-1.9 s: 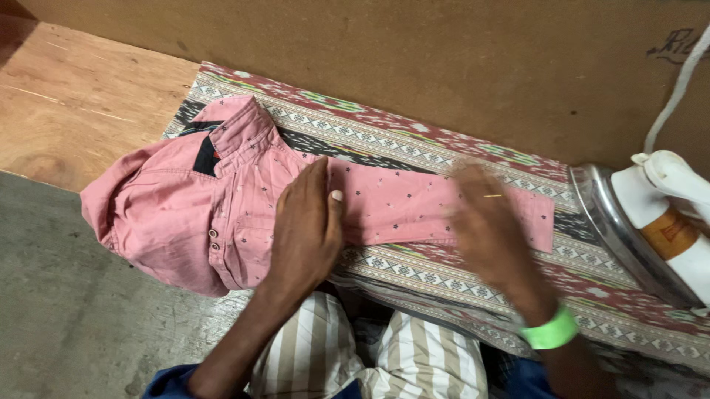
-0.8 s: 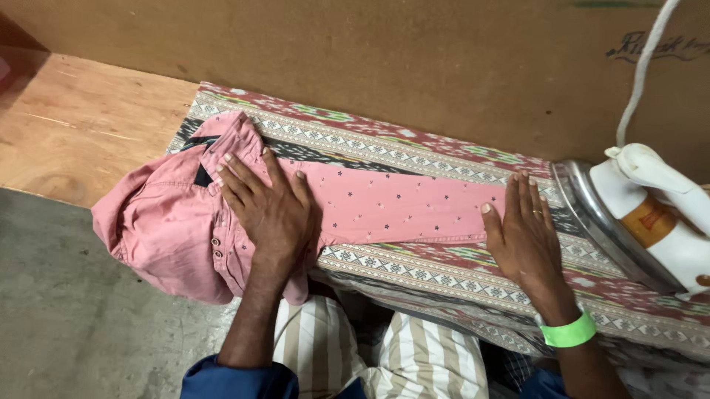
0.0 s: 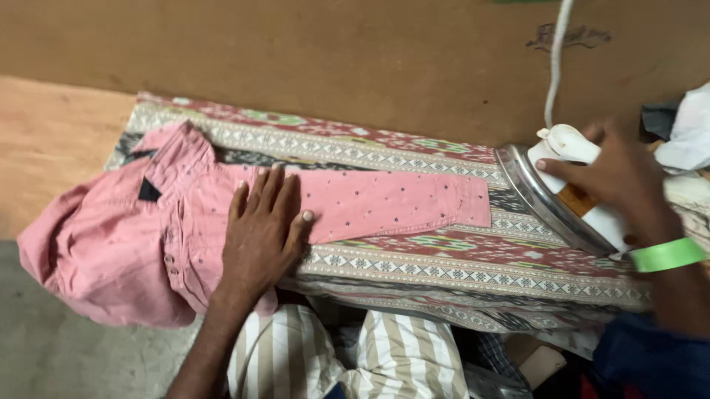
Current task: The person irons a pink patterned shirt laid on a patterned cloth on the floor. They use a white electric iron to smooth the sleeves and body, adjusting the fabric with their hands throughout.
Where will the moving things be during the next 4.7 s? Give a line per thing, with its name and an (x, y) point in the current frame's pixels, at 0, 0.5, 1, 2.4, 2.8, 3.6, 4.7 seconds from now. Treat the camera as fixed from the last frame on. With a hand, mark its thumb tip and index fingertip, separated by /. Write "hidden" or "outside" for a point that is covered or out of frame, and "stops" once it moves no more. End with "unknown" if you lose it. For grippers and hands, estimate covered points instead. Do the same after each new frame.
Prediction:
white electric iron: (575, 197) (611, 219) (365, 216) (361, 209) (403, 209) (412, 207) (374, 216)
left hand: (308, 210)/(291, 173) (271, 193)/(261, 163) (254, 184)/(250, 181) (258, 194)/(239, 166) (263, 198)/(242, 168) (332, 218)/(297, 174) (256, 212)/(238, 175)
right hand: (545, 169)/(583, 147) (586, 197)/(589, 201) (341, 194)/(359, 193) (337, 183)/(345, 133) (387, 184)/(396, 140) (394, 181)/(404, 134) (346, 197)/(339, 149)

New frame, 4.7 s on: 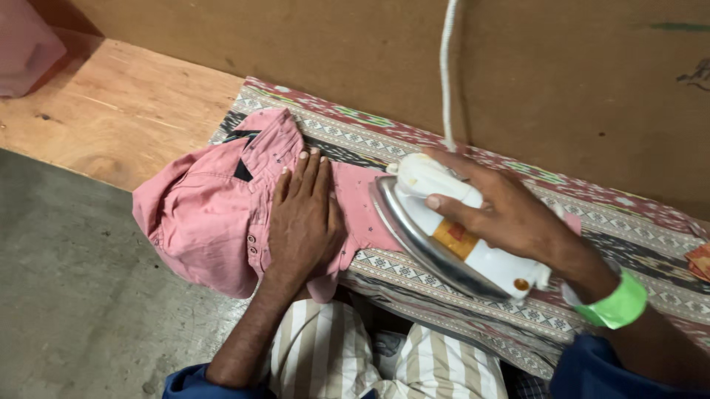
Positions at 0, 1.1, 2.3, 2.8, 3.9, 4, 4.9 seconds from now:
white electric iron: (457, 231) (416, 196) (425, 199) (440, 204) (421, 204) (413, 199) (425, 208)
left hand: (332, 199)/(321, 158) (327, 198)/(317, 156) (320, 195)/(315, 157) (319, 193)/(316, 156) (327, 198)/(318, 157) (325, 198)/(316, 157) (321, 195)/(312, 156)
right hand: (432, 204)/(432, 151) (401, 196)/(397, 136) (388, 202)/(390, 152) (406, 209)/(407, 155) (378, 183)/(399, 142) (373, 173)/(396, 139) (415, 228)/(389, 193)

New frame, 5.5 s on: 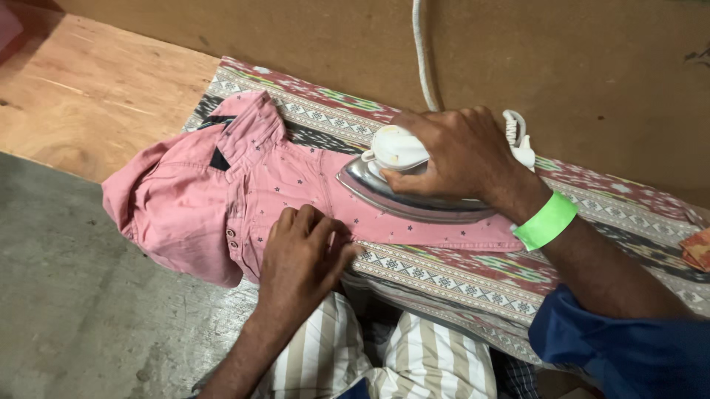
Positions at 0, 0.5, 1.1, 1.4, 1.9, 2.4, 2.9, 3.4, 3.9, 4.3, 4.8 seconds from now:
white electric iron: (422, 177) (431, 169) (444, 176) (455, 198) (435, 217) (450, 256) (429, 255) (406, 223) (391, 194) (396, 215) (385, 193)
left hand: (355, 253)/(339, 237) (330, 259)/(342, 237) (332, 264)/(353, 246) (342, 258)/(344, 249) (343, 257)/(326, 253) (345, 261)/(333, 250) (343, 264)/(337, 256) (343, 264)/(338, 256) (342, 260)/(336, 252) (343, 256)/(336, 252) (339, 240)/(333, 229)
right hand: (387, 177)/(399, 121) (397, 167)/(404, 113) (421, 186)/(416, 139) (448, 224)/(423, 177) (413, 244)/(400, 193) (390, 236)/(418, 197) (392, 204)/(393, 184) (386, 169)/(391, 148) (370, 135)/(384, 94) (378, 156)/(374, 122) (367, 129)/(360, 97)

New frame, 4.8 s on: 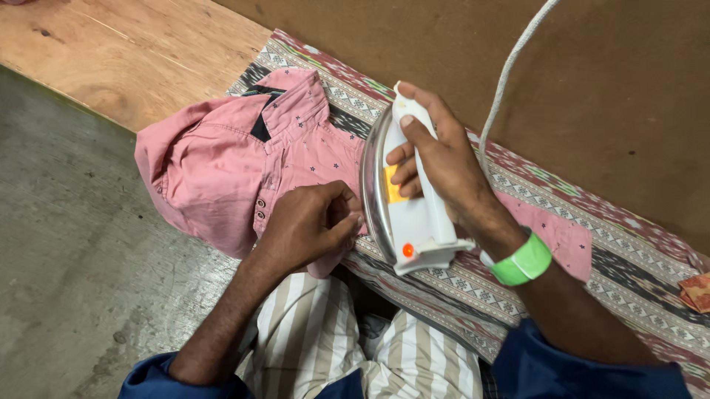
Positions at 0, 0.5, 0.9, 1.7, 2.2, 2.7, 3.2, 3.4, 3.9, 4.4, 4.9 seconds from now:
white electric iron: (408, 184) (412, 201) (409, 187) (415, 185) (410, 179) (416, 210) (417, 220) (430, 238) (501, 264) (537, 278) (548, 291)
left hand: (355, 220)/(350, 209) (352, 220)/(347, 213) (354, 223)/(349, 217) (356, 223)/(349, 217) (363, 241)/(352, 216) (361, 238)/(348, 225) (359, 240)/(346, 227) (358, 243)/(348, 230) (351, 241)/(349, 223) (453, 204)/(434, 149) (407, 194)/(381, 146)
right hand: (407, 118)/(404, 88) (411, 141)/(407, 107) (409, 125)/(407, 93) (413, 126)/(419, 87) (407, 120)/(409, 81) (405, 155)/(400, 116) (407, 173)/(401, 124) (415, 194)/(408, 145) (491, 220)/(488, 173) (531, 230)/(530, 184) (540, 245)/(540, 196)

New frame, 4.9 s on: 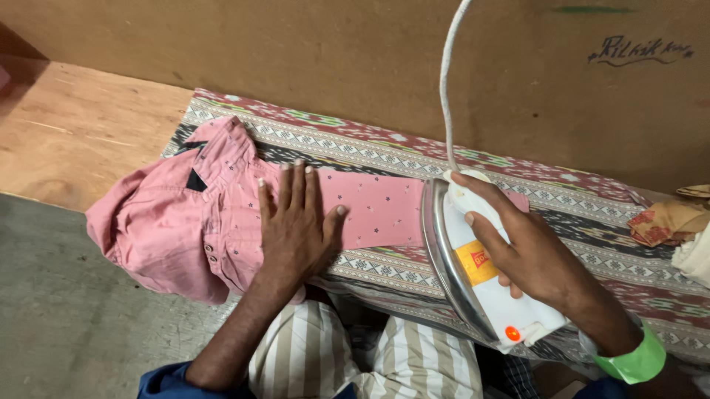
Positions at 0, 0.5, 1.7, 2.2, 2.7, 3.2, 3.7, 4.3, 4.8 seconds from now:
white electric iron: (484, 260) (484, 259) (336, 184) (376, 209) (455, 222) (472, 228) (456, 232) (412, 234) (394, 209)
left hand: (343, 204)/(308, 165) (287, 200)/(272, 163) (283, 203)/(266, 166) (283, 202)/(269, 165) (292, 202)/(268, 164) (329, 205)/(317, 170) (344, 237)/(312, 179) (302, 219)/(300, 178) (291, 219)/(303, 188)
right hand: (462, 219)/(455, 172) (469, 217)/(458, 178) (311, 140)/(301, 97) (353, 169)/(348, 125) (439, 179)/(441, 136) (463, 189)/(464, 142) (435, 196)/(442, 149) (424, 188)/(418, 155) (488, 167)/(467, 152)

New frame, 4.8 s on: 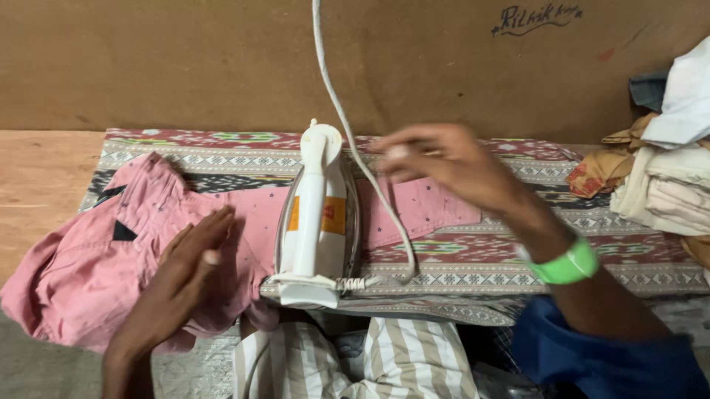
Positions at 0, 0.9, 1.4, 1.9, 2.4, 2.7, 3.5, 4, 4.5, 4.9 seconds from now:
white electric iron: (317, 216) (318, 210) (326, 214) (325, 215) (324, 215) (324, 216) (335, 211) (395, 207) (377, 213) (365, 217)
pink patterned shirt: (162, 249) (161, 247) (165, 251) (170, 247) (175, 244) (166, 250) (179, 241) (196, 245) (191, 245) (189, 247)
left hand: (216, 250)/(228, 214) (320, 201)/(286, 189) (329, 207)/(297, 189) (329, 208)/(296, 182) (329, 209)/(297, 186) (329, 209)/(296, 187) (342, 203)/(308, 190) (405, 193)/(372, 188) (378, 203)/(350, 176) (360, 209)/(343, 180)
right hand: (395, 156)/(379, 143) (455, 195)/(455, 171) (437, 183)/(445, 157) (450, 216)/(445, 191) (472, 204)/(459, 197) (435, 174)/(443, 165) (433, 174)/(442, 165) (434, 173)/(442, 162) (432, 174)/(441, 169) (433, 175)/(441, 169)

